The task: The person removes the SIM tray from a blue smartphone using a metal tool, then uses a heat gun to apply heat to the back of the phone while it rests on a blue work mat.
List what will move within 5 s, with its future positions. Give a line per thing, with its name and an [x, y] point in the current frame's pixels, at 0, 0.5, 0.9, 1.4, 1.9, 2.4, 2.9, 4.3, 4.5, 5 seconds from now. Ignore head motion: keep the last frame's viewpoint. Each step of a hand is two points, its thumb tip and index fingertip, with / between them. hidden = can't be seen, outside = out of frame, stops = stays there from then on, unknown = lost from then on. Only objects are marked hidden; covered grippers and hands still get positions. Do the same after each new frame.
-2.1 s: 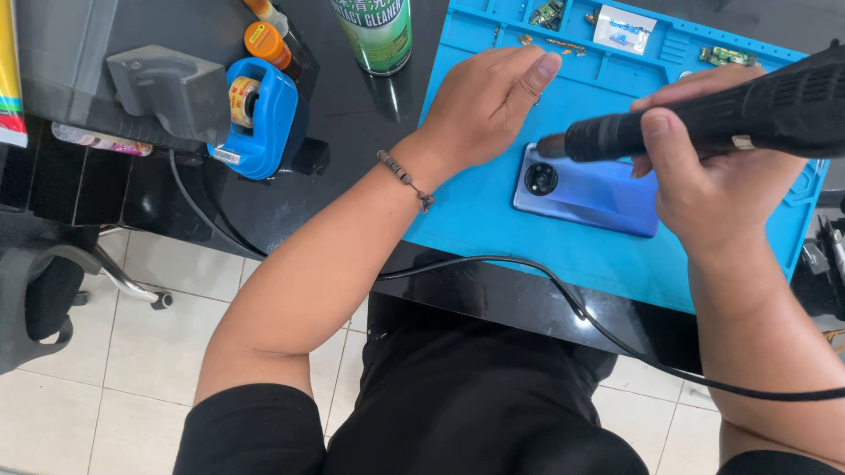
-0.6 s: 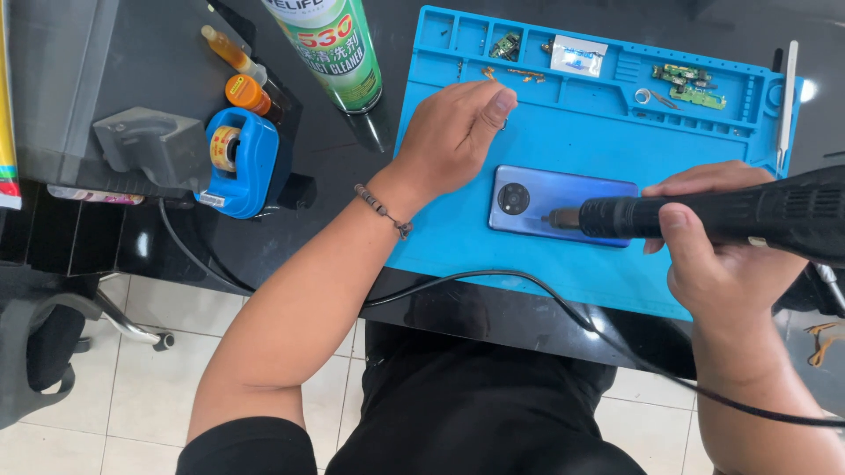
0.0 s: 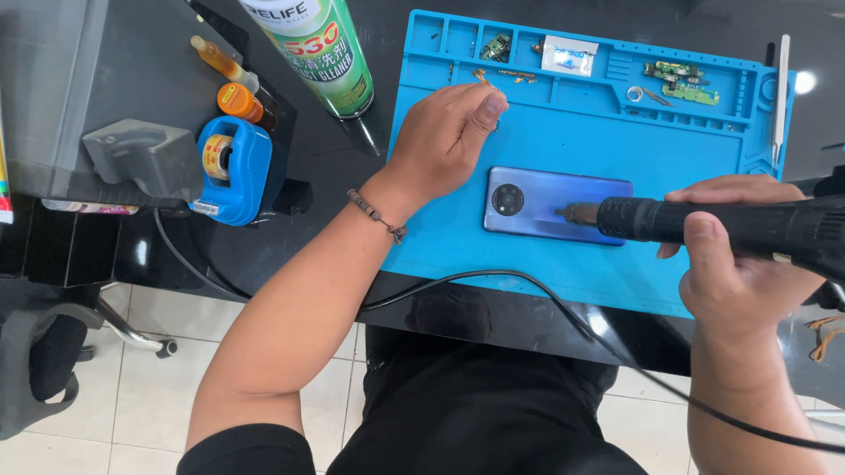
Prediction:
black heat gun: [750, 228] [770, 238] [809, 250] [817, 253] [839, 252] outside [833, 174] [678, 117] [639, 114] [750, 117]
left hand: [495, 100]/[489, 134] [495, 102]/[491, 132] [495, 104]/[507, 116] [494, 103]/[500, 124] [496, 102]/[507, 117] [496, 105]/[501, 126] [496, 106]/[488, 137] [481, 95]/[482, 120] [482, 96]/[478, 124] [487, 97]/[479, 130]
right hand: [689, 208]/[695, 204] [718, 212]/[717, 211] [763, 220]/[755, 216] [789, 229]/[766, 225] [793, 217]/[778, 224] [815, 171]/[791, 173] [808, 150]/[781, 159] [622, 104]/[617, 119] [581, 103]/[590, 113] [700, 100]/[691, 122]

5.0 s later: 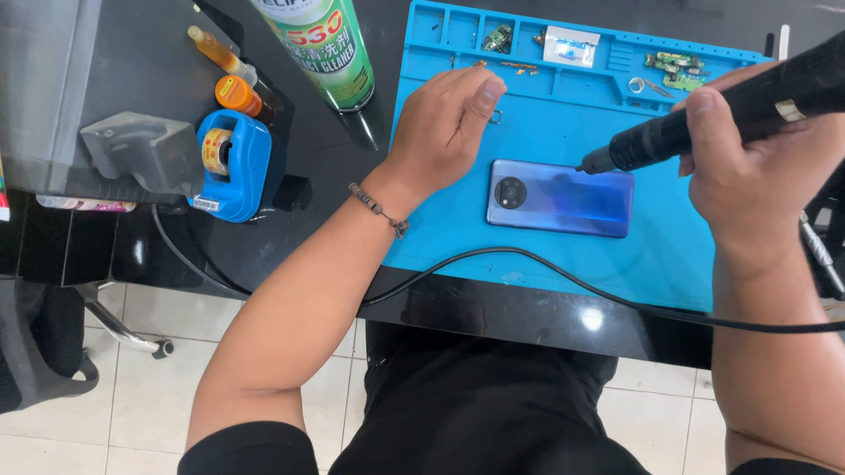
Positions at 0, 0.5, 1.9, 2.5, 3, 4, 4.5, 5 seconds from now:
black heat gun: [753, 107] [844, 161] [654, 145] [651, 145] [645, 145] [672, 135] [749, 138] [793, 138]
left hand: [491, 89]/[482, 123] [493, 86]/[505, 106] [490, 92]/[493, 118] [491, 94]/[477, 126] [492, 94]/[476, 127] [495, 96]/[475, 129] [504, 100]/[483, 130] [530, 172]/[529, 157]
right hand: [703, 90]/[694, 112] [794, 135]/[777, 157] [583, 142]/[596, 143] [588, 139]/[597, 145] [585, 139]/[596, 145] [613, 122]/[618, 127] [712, 115]/[692, 128] [799, 125]/[760, 119]

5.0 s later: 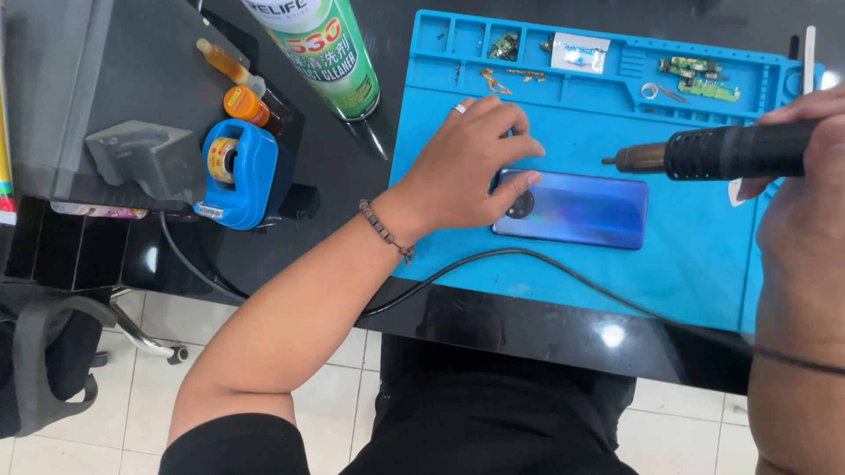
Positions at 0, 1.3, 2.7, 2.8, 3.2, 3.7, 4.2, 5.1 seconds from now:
black heat gun: [819, 148] outside outside outside outside [844, 213] [814, 221] [705, 250]
left hand: [536, 183]/[535, 168] [543, 172]/[544, 152] [543, 168]/[540, 149] [543, 168]/[539, 150] [541, 166]/[539, 149] [542, 165]/[539, 150] [541, 164]/[538, 150] [544, 164]/[533, 158]
right hand: [825, 134]/[782, 128] outside/[813, 155] outside/[804, 166] outside/[818, 168] [813, 183]/[820, 175] [817, 186]/[816, 171] [784, 199]/[783, 188] [644, 259]/[676, 216]

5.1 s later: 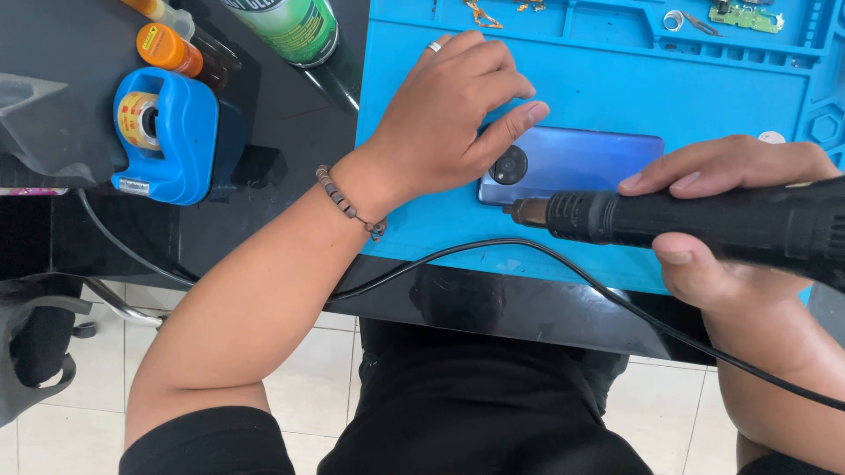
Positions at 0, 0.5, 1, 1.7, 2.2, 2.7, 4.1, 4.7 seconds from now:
black heat gun: [739, 226] [838, 197] outside outside [745, 50] [683, 134] [841, 182] outside
left hand: [541, 115]/[528, 106] [539, 112]/[531, 107] [539, 110]/[532, 104] [529, 96]/[526, 109] [495, 68]/[470, 106] [502, 81]/[477, 110] [503, 83]/[480, 113] [504, 84]/[483, 115]
right hand: [661, 237]/[704, 181] [792, 173]/[798, 158] outside/[838, 141] outside/[811, 72] [671, 23]/[663, 45] [601, 120]/[629, 113] [791, 143]/[785, 149] outside

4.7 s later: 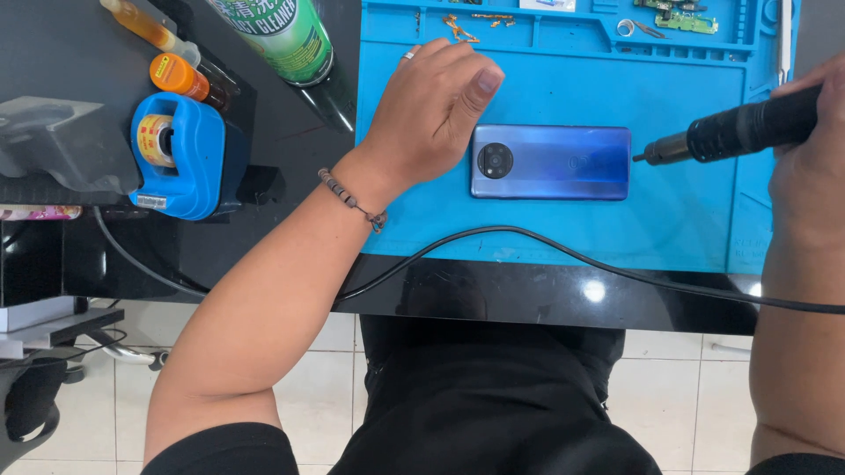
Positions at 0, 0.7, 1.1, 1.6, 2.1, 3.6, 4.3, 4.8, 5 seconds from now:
black heat gun: [819, 112] [708, 16] [627, 48] [734, 114] [814, 147] [673, 51] [661, 81] [672, 109] [742, 121]
left hand: [489, 80]/[470, 114] [480, 69]/[458, 108] [479, 67]/[455, 106] [484, 76]/[461, 109] [483, 76]/[494, 96] [480, 73]/[459, 111] stops
right hand: [830, 79]/[789, 93] outside/[644, 41] [562, 38]/[571, 54] [670, 93]/[676, 103] [822, 108]/[771, 131] [614, 27]/[618, 46] [595, 61]/[614, 67] [602, 97]/[622, 93] [695, 100]/[694, 104]

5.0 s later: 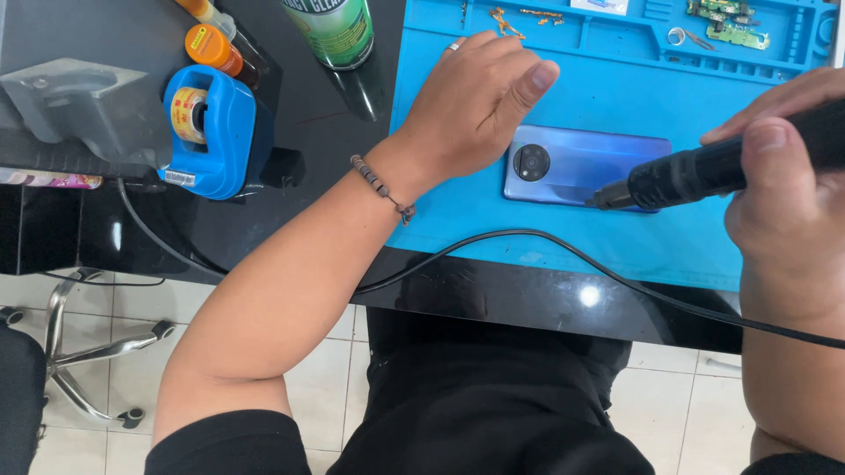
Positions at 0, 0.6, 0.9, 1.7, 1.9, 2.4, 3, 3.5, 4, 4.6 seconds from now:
black heat gun: [805, 142] outside outside [712, 73] [706, 85] [710, 123] [824, 172] outside outside outside
left hand: [545, 76]/[512, 111] [545, 76]/[528, 107] [544, 75]/[514, 110] [533, 61]/[540, 93] [535, 60]/[533, 97] [542, 68]/[503, 105] [547, 77]/[514, 112] [549, 73]/[549, 90] stops
right hand: [760, 117]/[752, 121] outside/[822, 157] outside/[832, 100] [636, 59]/[642, 69] [631, 77]/[651, 73] [630, 115]/[650, 109] [762, 146]/[776, 137] outside/[828, 172] outside/[829, 104] outside/[844, 163]

